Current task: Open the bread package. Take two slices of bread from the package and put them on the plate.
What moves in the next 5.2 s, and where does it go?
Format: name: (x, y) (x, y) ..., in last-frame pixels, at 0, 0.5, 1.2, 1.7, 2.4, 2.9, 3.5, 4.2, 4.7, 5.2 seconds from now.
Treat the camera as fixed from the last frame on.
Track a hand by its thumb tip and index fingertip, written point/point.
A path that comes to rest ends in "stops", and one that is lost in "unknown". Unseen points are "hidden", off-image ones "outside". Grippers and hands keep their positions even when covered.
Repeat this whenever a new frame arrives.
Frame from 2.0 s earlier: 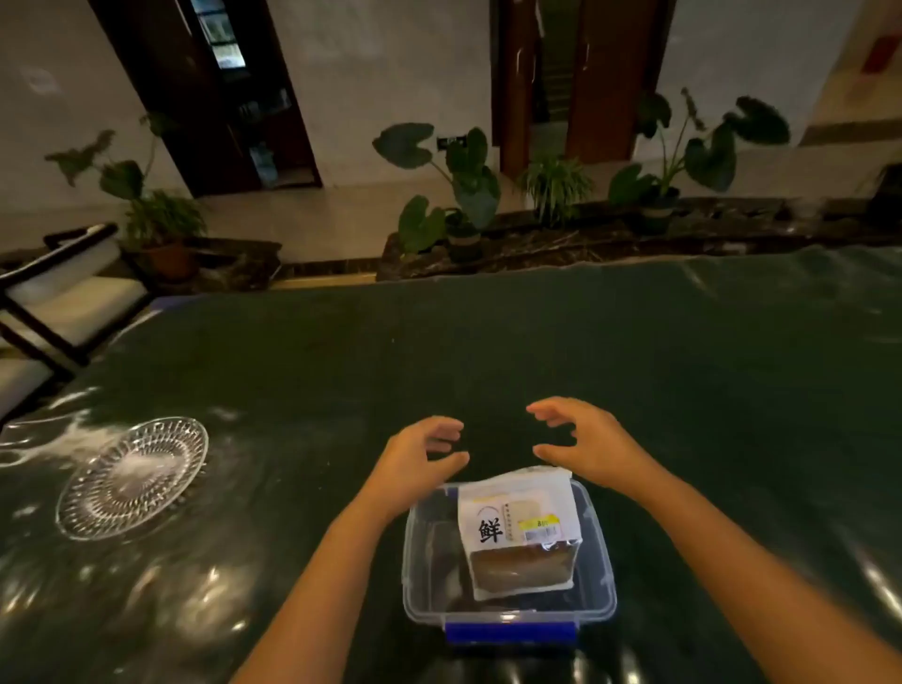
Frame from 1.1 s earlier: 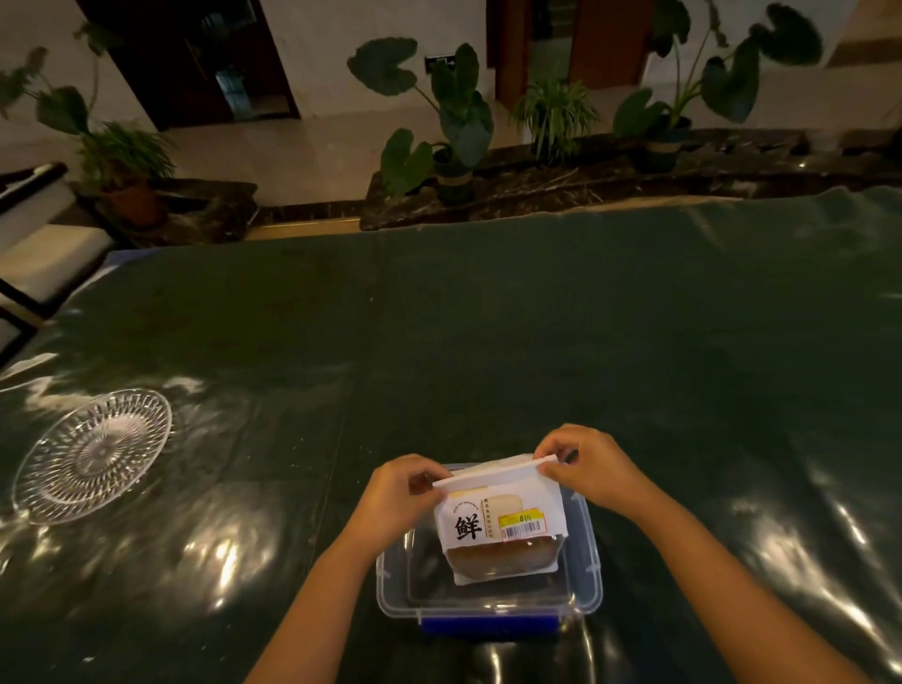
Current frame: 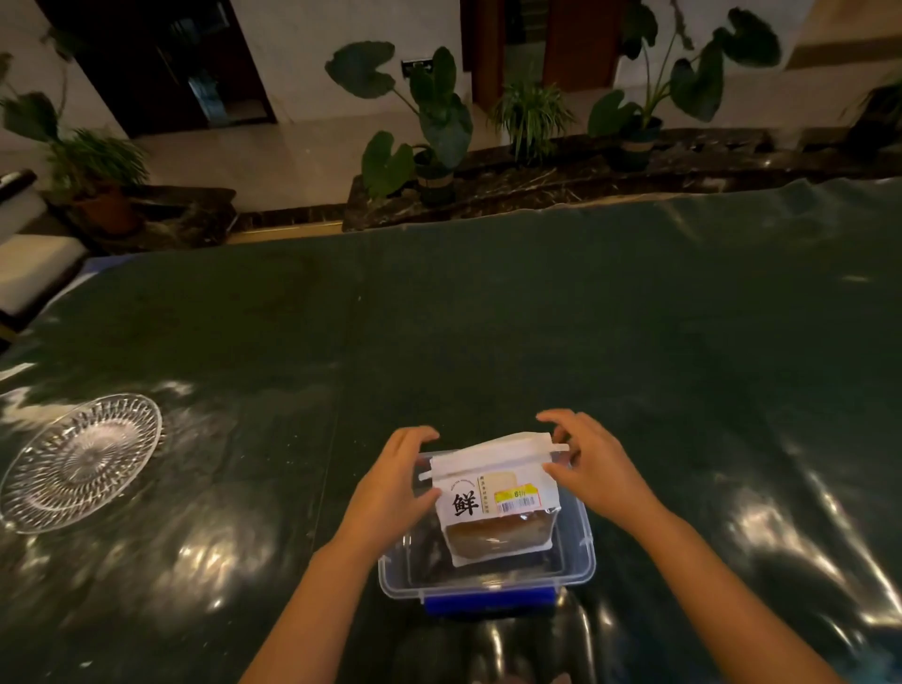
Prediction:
white paper bread bag: (496, 499) (495, 497) (496, 499) (495, 503) (487, 500) (473, 499) (463, 500) (490, 465) (499, 476) (486, 494)
left hand: (445, 491)/(446, 437) (448, 484)/(456, 455) (434, 458)/(439, 454) (449, 459)/(455, 454) (448, 440)/(454, 447) (455, 468)/(456, 431) (422, 499)/(431, 477) (447, 581)/(454, 563) (437, 514)/(447, 502) (426, 531)/(432, 528)
right hand: (541, 465)/(535, 428) (535, 464)/(527, 439) (539, 438)/(537, 440) (527, 423)/(528, 435) (512, 419)/(507, 430) (491, 429)/(486, 438) (472, 428)/(467, 433) (502, 367)/(500, 358) (531, 505)/(507, 451) (464, 474)/(472, 453)

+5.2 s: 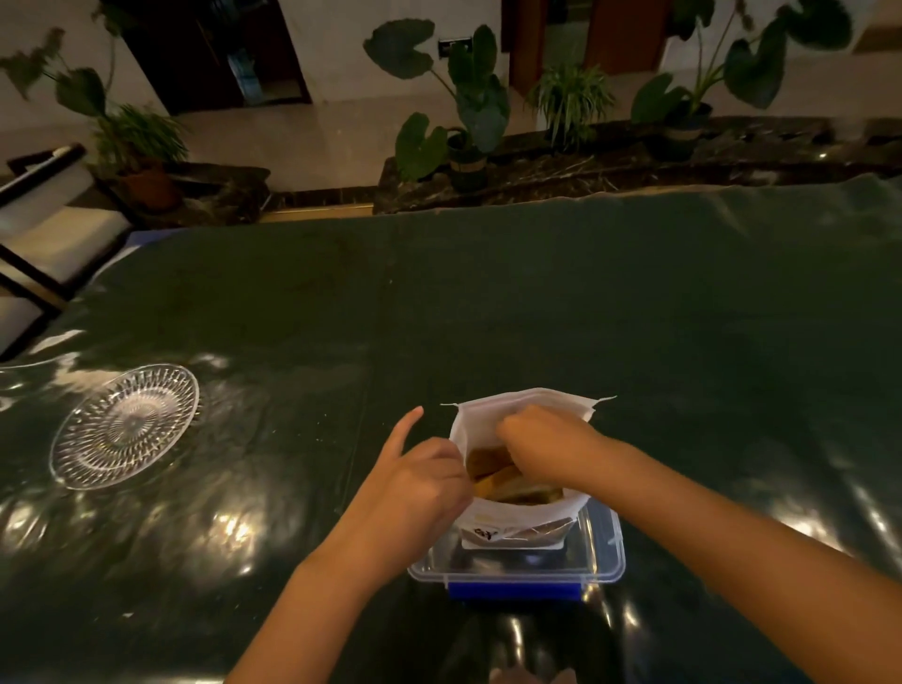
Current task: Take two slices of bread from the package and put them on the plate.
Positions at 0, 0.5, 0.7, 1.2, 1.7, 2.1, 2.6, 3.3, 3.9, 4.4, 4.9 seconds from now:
slice of bread: hidden hidden hidden hidden hidden hidden (503, 421) (387, 324) hidden hidden hidden
slice of bread: hidden hidden hidden hidden hidden hidden (533, 447) (432, 369) (49, 520) outside (57, 398)
left hand: (459, 519)/(466, 518) (450, 527)/(456, 524) (453, 536)/(458, 531) (457, 539)/(462, 533) (457, 537)/(465, 530) (456, 514)/(465, 510) (492, 477)/(473, 381) (413, 394)/(392, 359) outside outside (21, 395)/(20, 380)
right hand: (499, 465)/(506, 444) (499, 464)/(501, 461) (494, 451)/(497, 456) (501, 474)/(504, 459) (499, 458)/(503, 451) (506, 454)/(508, 449) (541, 419)/(531, 417) (453, 354)/(458, 259) (57, 502)/(78, 437) outside/(30, 430) (80, 389)/(105, 361)

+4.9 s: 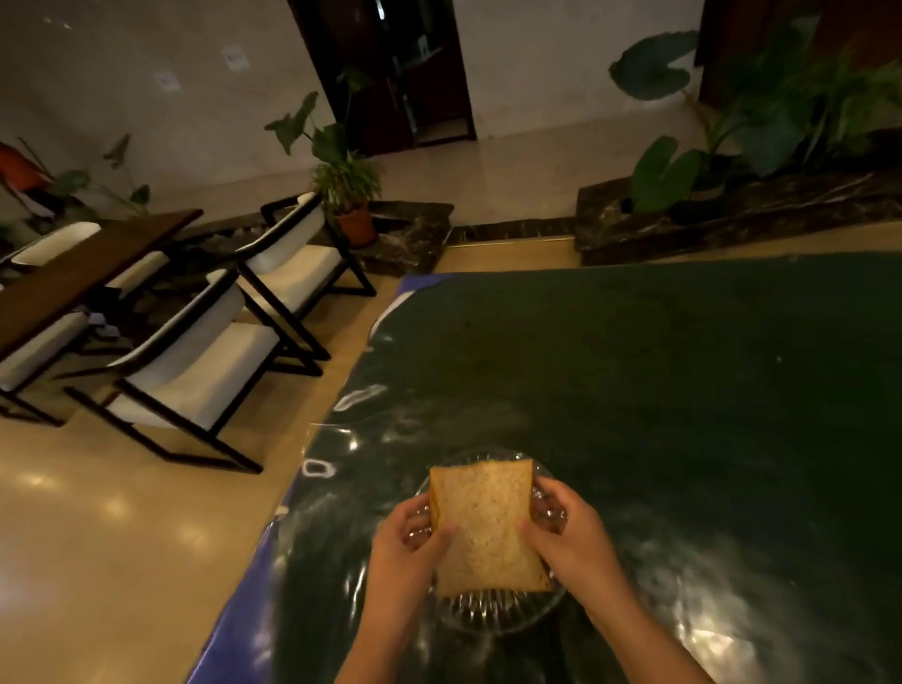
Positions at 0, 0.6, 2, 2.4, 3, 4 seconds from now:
slice of bread: (486, 526) (495, 472) (496, 470) (489, 479) (493, 510) (485, 502)
left hand: (454, 521)/(437, 491) (468, 463)/(465, 439) (471, 462)/(469, 448) (463, 482)/(460, 464) (467, 499)/(462, 476) (575, 574)/(574, 522)
right hand: (512, 517)/(523, 473) (517, 474)/(533, 443) (515, 474)/(528, 456) (513, 483)/(520, 455) (521, 507)/(533, 483) (650, 603)/(667, 563)

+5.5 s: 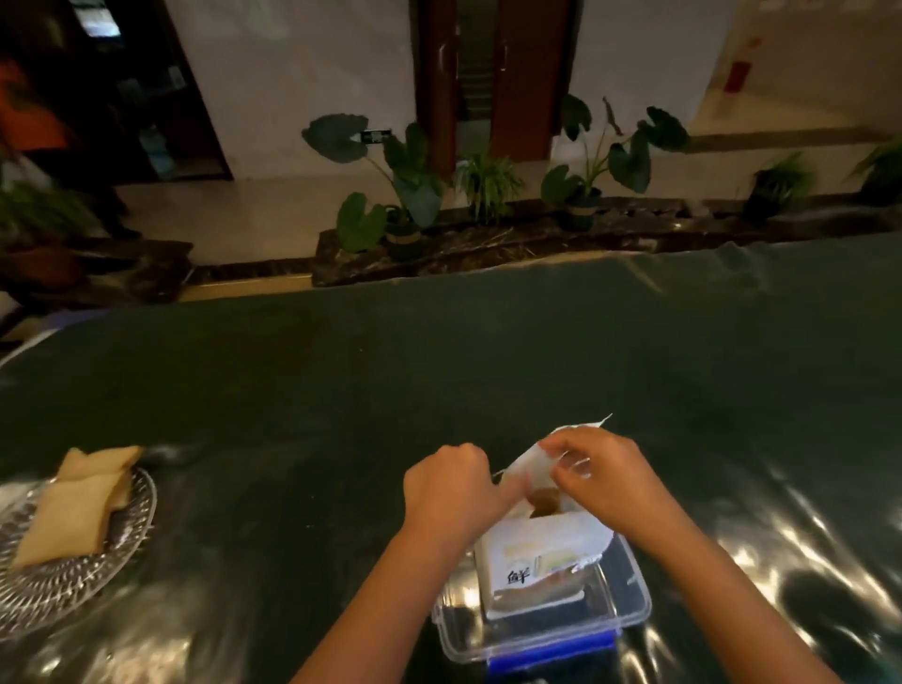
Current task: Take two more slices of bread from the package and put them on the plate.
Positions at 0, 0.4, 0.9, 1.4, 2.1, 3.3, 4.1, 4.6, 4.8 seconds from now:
white paper bread bag: (543, 533) (551, 527) (552, 526) (543, 524) (559, 528) (540, 579) hidden hidden hidden
slice of bread: hidden hidden hidden hidden (532, 460) (331, 432) outside (0, 514) hidden
slice of bread: hidden hidden hidden hidden (554, 485) (371, 482) outside outside outside
left hand: (529, 474)/(491, 498) (518, 493)/(486, 489) (478, 488)/(482, 500) (479, 492)/(484, 503) (477, 474)/(476, 485) (326, 496)/(319, 473) outside outside outside
right hand: (554, 466)/(535, 442) (548, 479)/(525, 460) (552, 516)/(539, 500) (521, 530)/(518, 511) (568, 451)/(560, 458) (383, 444)/(380, 362) outside (25, 547)/(32, 532) (43, 542)/(47, 529)

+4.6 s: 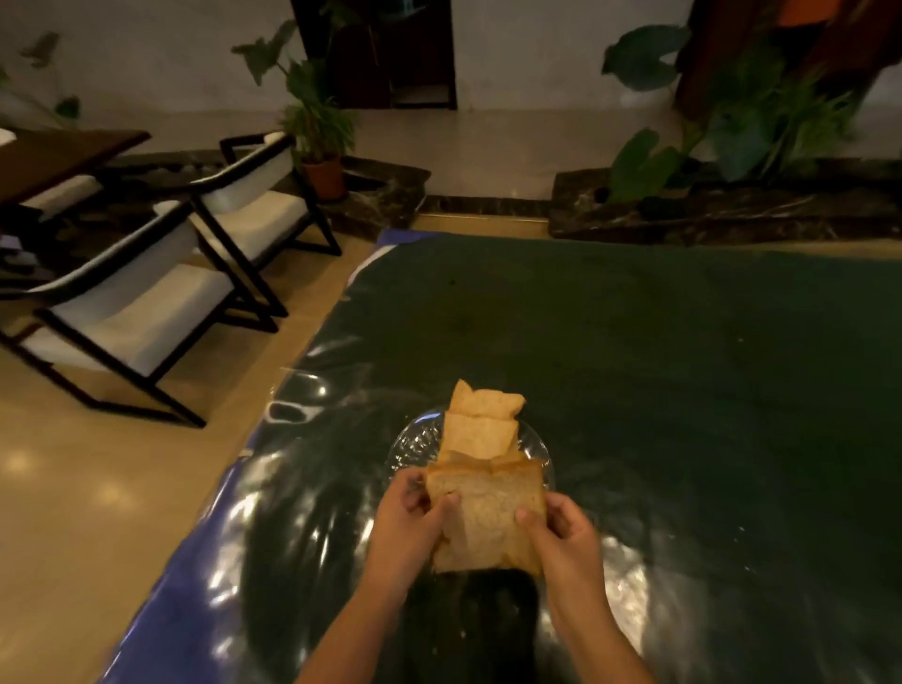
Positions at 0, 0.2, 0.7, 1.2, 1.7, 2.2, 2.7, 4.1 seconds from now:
slice of bread: (486, 519) (468, 498) (466, 481) (463, 481) (453, 491) (458, 505) (451, 516) (459, 518)
left hand: (455, 497)/(442, 477) (443, 479)/(441, 460) (441, 471)/(445, 450) (437, 466)/(437, 451) (432, 486)/(439, 447) (436, 512)/(440, 456) (428, 528)/(431, 464) (428, 463)/(442, 437)
right hand: (517, 510)/(524, 495) (497, 495)/(503, 483) (494, 481)/(499, 472) (495, 484)/(500, 475) (493, 493)/(489, 476) (492, 515)/(503, 487) (490, 527)/(498, 488) (503, 489)/(506, 461)

